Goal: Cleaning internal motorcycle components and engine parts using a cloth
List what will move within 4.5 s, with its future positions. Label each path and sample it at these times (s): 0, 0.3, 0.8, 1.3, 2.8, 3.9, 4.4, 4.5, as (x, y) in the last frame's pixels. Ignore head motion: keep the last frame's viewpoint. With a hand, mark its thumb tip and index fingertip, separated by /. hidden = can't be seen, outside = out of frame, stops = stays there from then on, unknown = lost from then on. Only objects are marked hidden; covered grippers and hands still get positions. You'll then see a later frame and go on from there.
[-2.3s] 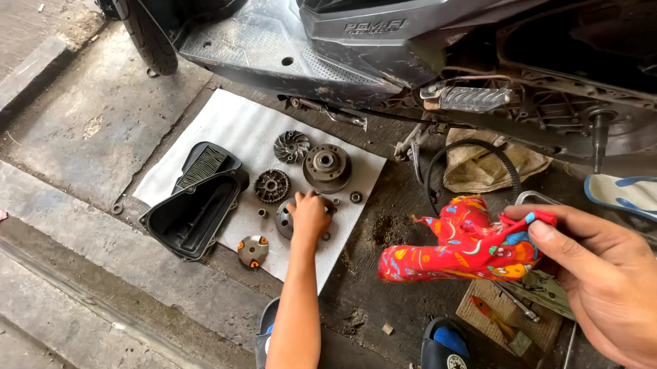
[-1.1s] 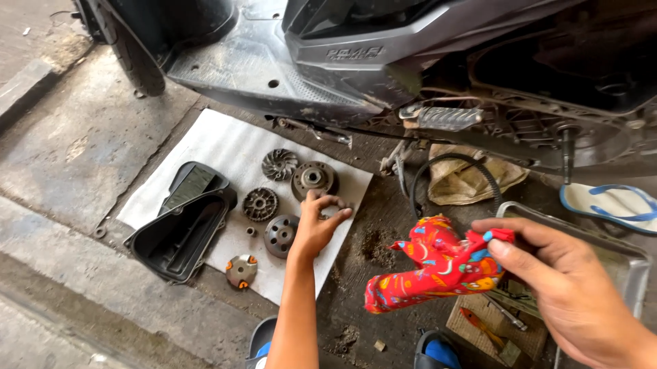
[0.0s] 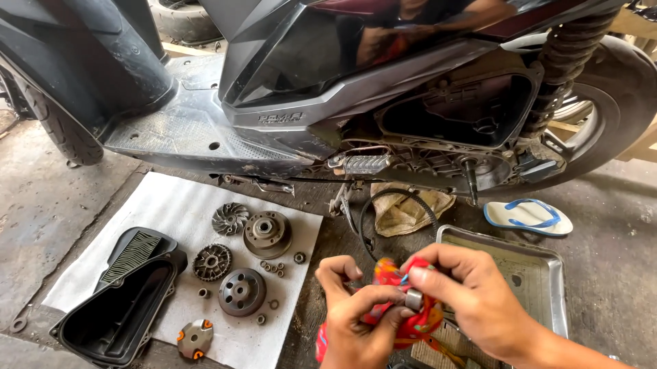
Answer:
red patterned cloth: (395, 307) (405, 319) (400, 298) (393, 279) (486, 233) (285, 321) (287, 321) (282, 319)
small metal bushing: (414, 299) (391, 285) (359, 264) hidden hidden hidden hidden hidden
left hand: (404, 313)/(403, 299) (400, 299)/(398, 297) (357, 275)/(353, 263) (268, 277)/(271, 274) (502, 211)/(516, 193) (271, 352)/(254, 315) stops
right hand: (418, 277)/(404, 281) (405, 315)/(401, 291) (440, 267)/(429, 257) (432, 263)/(427, 252) (499, 209)/(472, 170) (291, 309)/(277, 301) (299, 306)/(281, 298) (290, 305)/(272, 298)

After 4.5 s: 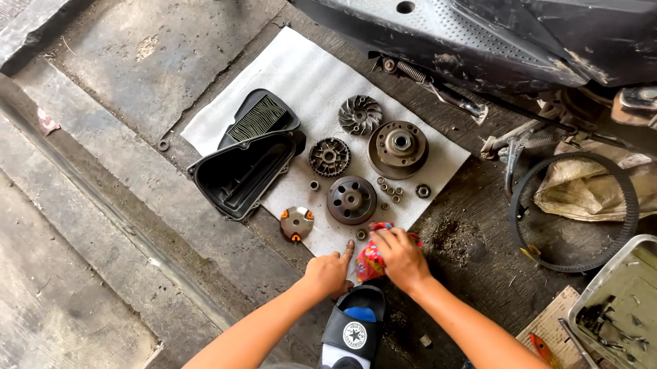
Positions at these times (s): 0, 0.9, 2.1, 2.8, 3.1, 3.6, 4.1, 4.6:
red patterned cloth: (374, 256) (405, 231) (410, 248) (402, 257) (399, 256) (392, 251) (413, 252) (395, 270)
small metal bushing: hidden hidden (392, 250) (391, 248) (387, 259) (383, 257) (366, 245) (373, 244)
left hand: (351, 284)/(348, 242) (360, 224)/(362, 222) (396, 266)/(401, 262) (388, 264)/(393, 255) (382, 271)/(400, 246) (382, 270)/(384, 242) (367, 258)/(365, 230) (365, 253)/(371, 236)
right hand: (386, 246)/(370, 232) (417, 240)/(420, 215) (415, 270)/(409, 243) (417, 241)/(407, 216) (393, 265)/(390, 244) (385, 258)/(386, 244) (405, 276)/(408, 255) (385, 275)/(374, 249)

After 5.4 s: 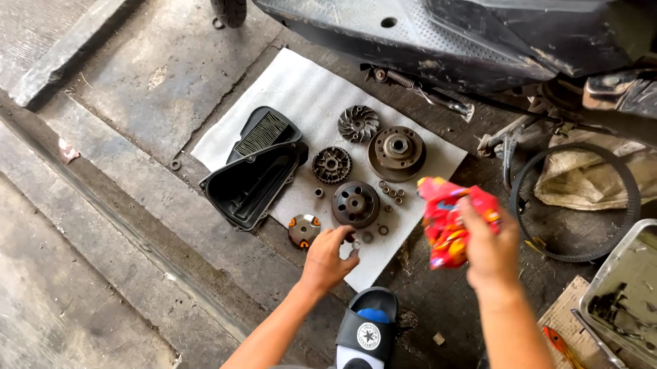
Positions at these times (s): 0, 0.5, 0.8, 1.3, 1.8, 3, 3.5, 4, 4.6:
red patterned cloth: (454, 220) (469, 217) (350, 207) (341, 203) (391, 144) (410, 184) (449, 219) outside outside
left hand: (354, 249)/(352, 228) (357, 255)/(352, 250) (340, 245)/(343, 223) (337, 256)/(339, 232) (344, 256)/(344, 222) (348, 260)/(345, 223) (441, 207)/(460, 205) outside outside
right hand: (456, 200)/(462, 205) (467, 199)/(478, 199) (347, 219)/(352, 194) (344, 224)/(340, 197) (380, 164)/(384, 133) (415, 195)/(413, 187) (461, 253)/(462, 195) outside outside

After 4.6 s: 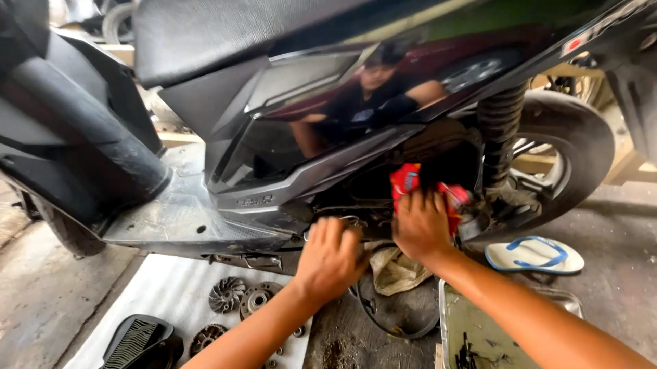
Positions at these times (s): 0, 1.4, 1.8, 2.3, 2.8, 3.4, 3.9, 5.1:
red patterned cloth: (423, 193) (386, 182) (450, 203) (449, 181) (434, 173) (418, 193) (423, 189) (451, 191)
left hand: (366, 247)/(354, 237) (367, 241)/(359, 214) (370, 243)/(360, 212) (370, 242)/(360, 209) (369, 249)/(359, 207) (365, 243)/(357, 208) (364, 242)/(357, 216) (390, 293)/(395, 256)
right hand: (399, 215)/(406, 201) (405, 180)/(395, 177) (480, 207)/(483, 205) (469, 171)/(476, 163) (464, 176)/(459, 174) (356, 219)/(371, 206) (362, 222)/(358, 196) (394, 195)/(435, 169)

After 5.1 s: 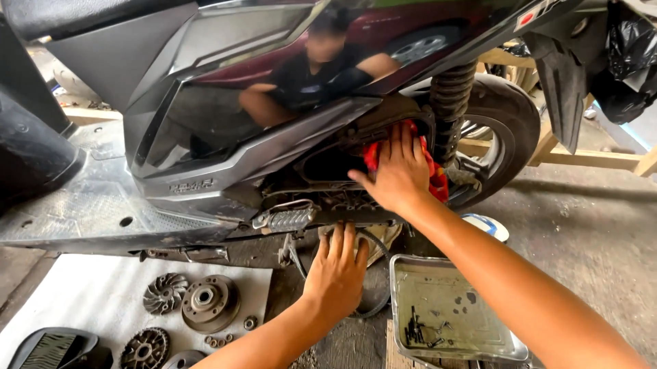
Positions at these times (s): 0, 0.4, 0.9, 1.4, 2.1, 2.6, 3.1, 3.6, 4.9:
red patterned cloth: (411, 162) (385, 157) (396, 168) (385, 172) (384, 166) (313, 228) (322, 254) (319, 188) (333, 192)
left hand: (356, 274)/(358, 235) (360, 284)/(362, 243) (350, 299)/(349, 258) (358, 306)/(347, 274) (344, 279)/(322, 233) (320, 238)/(324, 240) (319, 245)/(312, 248) (328, 312)/(323, 296) (307, 320)/(296, 302)
right hand: (352, 170)/(393, 140) (361, 172)/(399, 128) (414, 191)/(411, 176) (395, 182)/(401, 166) (381, 190)/(380, 194) (316, 241)/(317, 211) (330, 264)/(322, 244) (300, 211)/(304, 213) (306, 215)/(310, 194)

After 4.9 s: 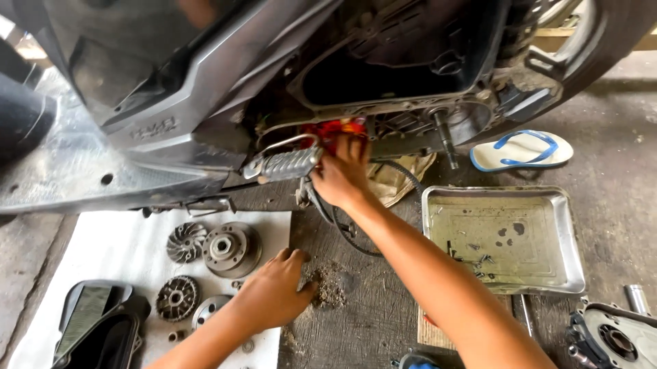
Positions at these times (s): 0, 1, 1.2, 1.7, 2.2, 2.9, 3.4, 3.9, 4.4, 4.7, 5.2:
red patterned cloth: (339, 132) (376, 146) (389, 139) (357, 131) (372, 126) (366, 135) (425, 127) (449, 134) (391, 154) (386, 148) (382, 143)
left hand: (314, 283)/(301, 262) (331, 206)/(318, 160) stops
right hand: (308, 162)/(311, 137) (361, 174)/(366, 162) (379, 152)/(385, 150) (336, 141)/(338, 130) (326, 136)/(348, 121) (364, 154)/(365, 150) (423, 138)/(422, 121) (462, 149)/(454, 137) (372, 170)/(374, 151) (366, 169)/(374, 140) (363, 158)/(387, 132)

